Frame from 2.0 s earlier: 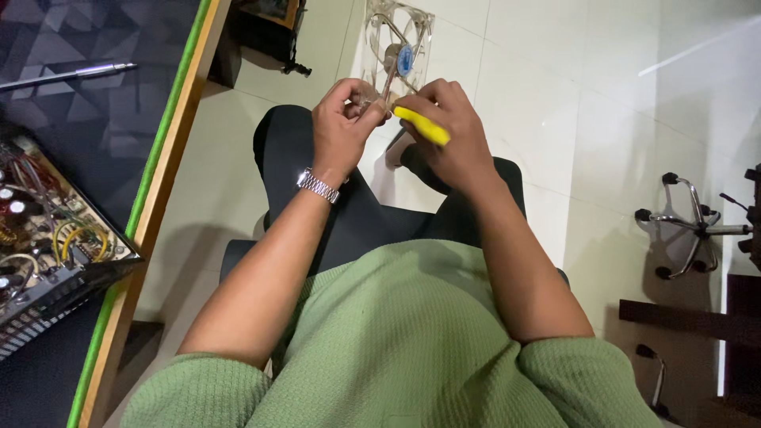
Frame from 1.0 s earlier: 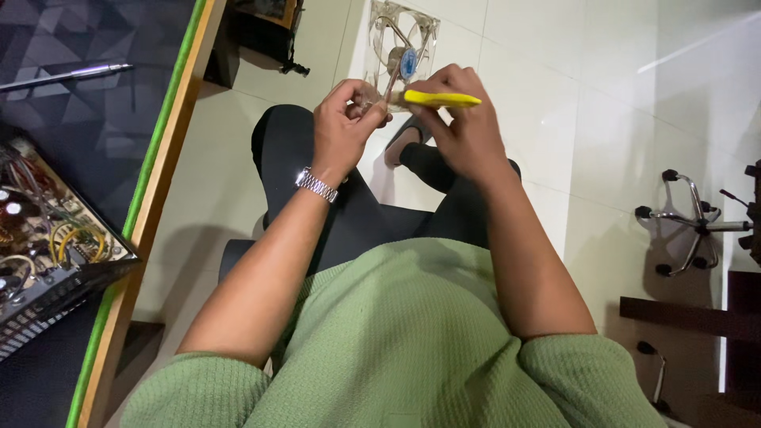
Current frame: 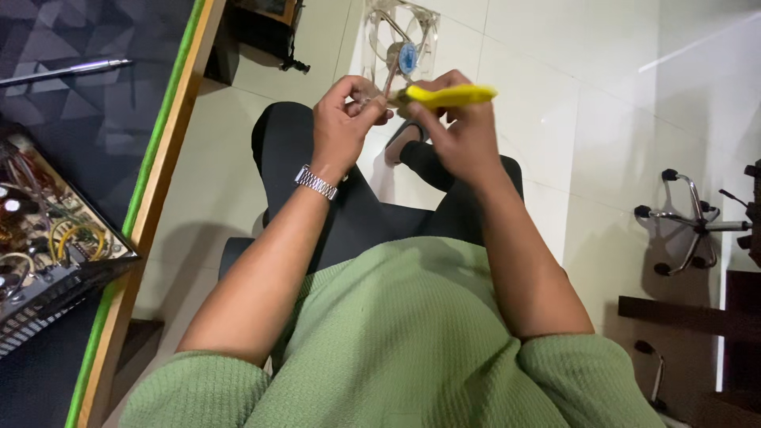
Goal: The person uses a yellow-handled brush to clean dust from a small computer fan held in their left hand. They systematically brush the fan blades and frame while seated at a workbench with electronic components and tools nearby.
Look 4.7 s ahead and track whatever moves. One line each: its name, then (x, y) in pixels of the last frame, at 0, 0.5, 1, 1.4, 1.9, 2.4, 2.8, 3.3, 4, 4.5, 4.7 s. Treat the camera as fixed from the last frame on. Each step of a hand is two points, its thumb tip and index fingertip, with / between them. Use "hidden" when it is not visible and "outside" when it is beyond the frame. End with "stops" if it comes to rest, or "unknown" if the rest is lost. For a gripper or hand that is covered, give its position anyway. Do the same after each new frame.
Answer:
yellow-handled brush: (438, 96) (433, 96) (423, 107) (436, 90) (444, 89) (446, 87) (443, 91) (440, 93) (454, 89) (431, 103) (443, 98)
left hand: (383, 101)/(378, 104) (385, 100)/(377, 95) (384, 100)/(377, 102) (384, 99)/(377, 100) (387, 99)/(380, 102) (385, 101)/(382, 91) (382, 101)/(384, 91) (379, 96)/(380, 83) stops
right hand: (424, 97)/(424, 86) (413, 100)/(409, 84) (417, 96)/(408, 80) (410, 103)/(411, 90) (427, 98)/(426, 84) (425, 98)/(424, 86) (428, 100)/(425, 86) (420, 103)/(414, 88) (436, 93)/(434, 83) (413, 107)/(410, 94) (421, 100)/(416, 85)

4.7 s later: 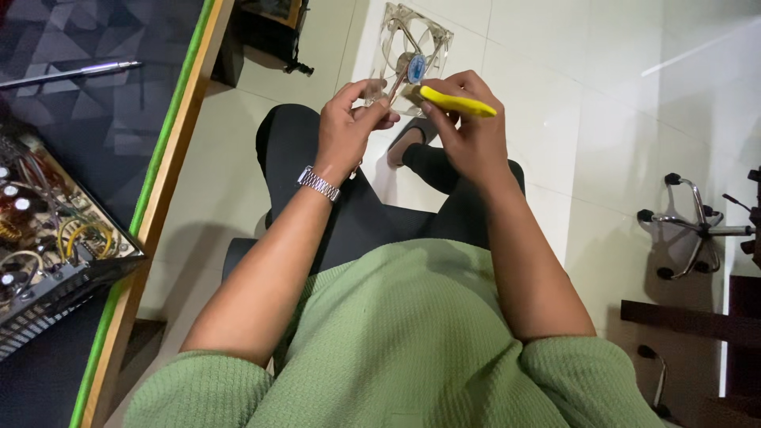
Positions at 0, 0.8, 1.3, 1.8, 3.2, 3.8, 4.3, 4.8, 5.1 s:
clear plastic computer fan: (410, 64) (410, 66) (411, 66) (409, 66) (411, 64) (404, 56) (398, 53) (398, 56) (405, 58)
yellow-handled brush: (447, 101) (437, 104) (435, 106) (436, 104) (431, 116) (405, 136) (414, 136) (420, 122) (419, 131)
right hand: (425, 102)/(421, 88) (413, 113)/(412, 105) (415, 110)/(410, 94) (412, 113)/(408, 102) (420, 107)/(416, 90) (397, 126)/(395, 98) (407, 122)/(405, 100) (409, 113)/(402, 94) (410, 120)/(405, 100)

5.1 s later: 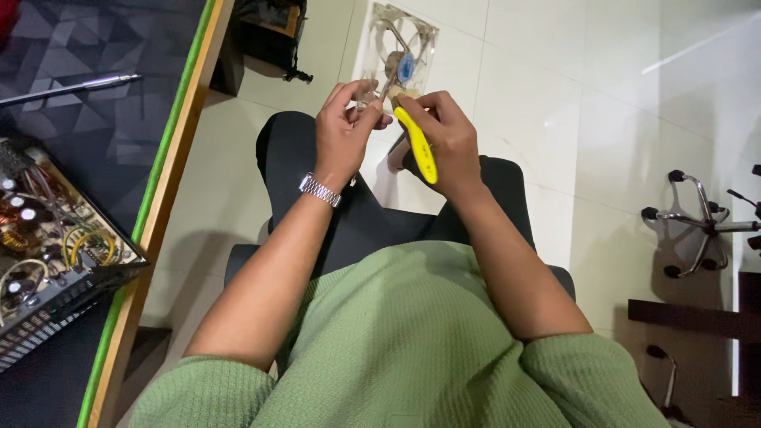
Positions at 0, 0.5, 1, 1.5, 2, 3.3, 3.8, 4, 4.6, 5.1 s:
yellow-handled brush: (414, 134) (435, 112) (432, 105) (442, 101) (427, 114) (429, 109) (429, 104) stops
right hand: (404, 123)/(399, 105) (415, 112)/(415, 100) (411, 117)/(423, 107) (420, 109)/(420, 99) (409, 113)/(414, 104) (407, 114)/(408, 101) (402, 115)/(413, 125) (410, 111)/(411, 106) (406, 115)/(410, 116) (421, 108)/(418, 100)

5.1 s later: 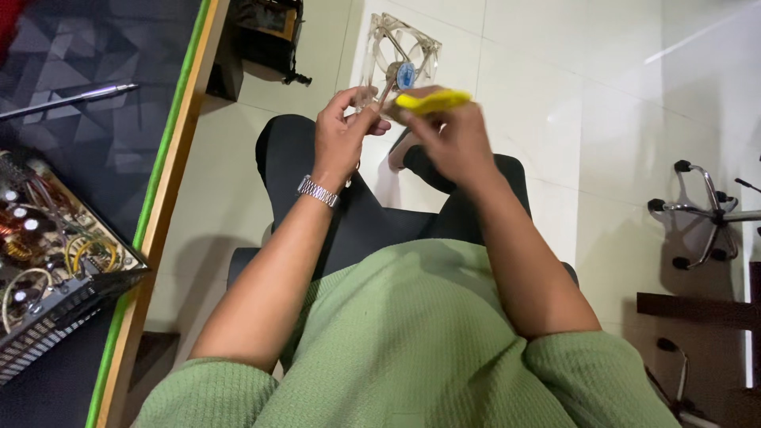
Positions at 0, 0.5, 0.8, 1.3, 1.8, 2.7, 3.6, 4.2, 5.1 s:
yellow-handled brush: (424, 102) (414, 113) (428, 106) (407, 127) (402, 146) (397, 129) (439, 107) (444, 104) (444, 104)
right hand: (416, 108)/(414, 101) (398, 120)/(402, 115) (416, 115)/(413, 103) (394, 125)/(396, 106) (390, 142)/(383, 122) (388, 136)/(390, 114) (408, 115)/(415, 105) (415, 114)/(422, 104) (417, 112)/(423, 110)

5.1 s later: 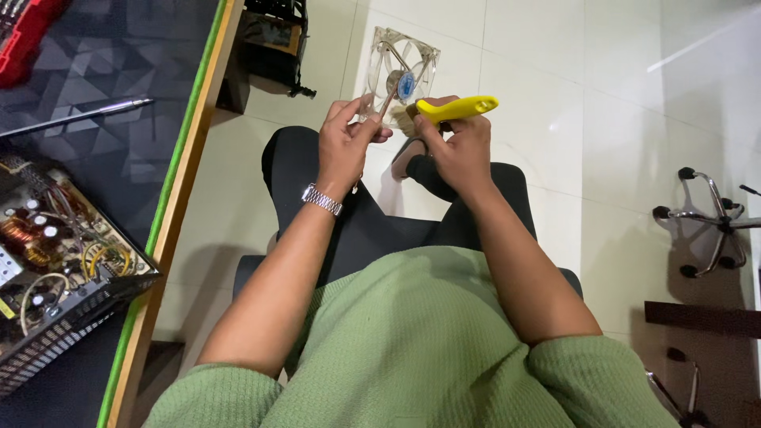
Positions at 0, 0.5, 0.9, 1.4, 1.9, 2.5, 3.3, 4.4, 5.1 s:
yellow-handled brush: (444, 112) (440, 116) (434, 120) (422, 127) (425, 122) (433, 118) (421, 123) (438, 114) (433, 119)
right hand: (417, 120)/(423, 118) (417, 127)/(421, 118) (409, 131)/(407, 116) (402, 137)/(394, 121) (410, 136)/(397, 120) (413, 127)/(414, 119) (404, 129)/(401, 122) (412, 122)/(424, 130) (413, 126)/(416, 116)

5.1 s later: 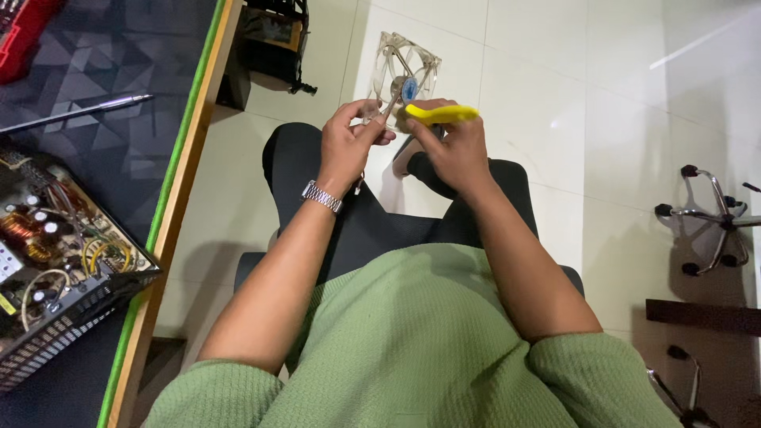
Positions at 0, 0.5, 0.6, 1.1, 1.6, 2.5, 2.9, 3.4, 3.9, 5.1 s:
clear plastic computer fan: (403, 86) (402, 86) (405, 86) (401, 83) (404, 82) (390, 76) (392, 75) (398, 80) (403, 85) (408, 85)
yellow-handled brush: (434, 115) (437, 111) (440, 109) (432, 113) (425, 121) (431, 117) (411, 137) (411, 139) (440, 110) (460, 112)
right hand: (414, 123)/(416, 113) (415, 120)/(421, 115) (419, 118)/(425, 114) (410, 127)/(406, 115) (409, 130)/(403, 114) (413, 128)/(410, 117) (402, 133)/(397, 112) (399, 135)/(397, 119) (415, 124)/(418, 131) (421, 133)/(422, 111)

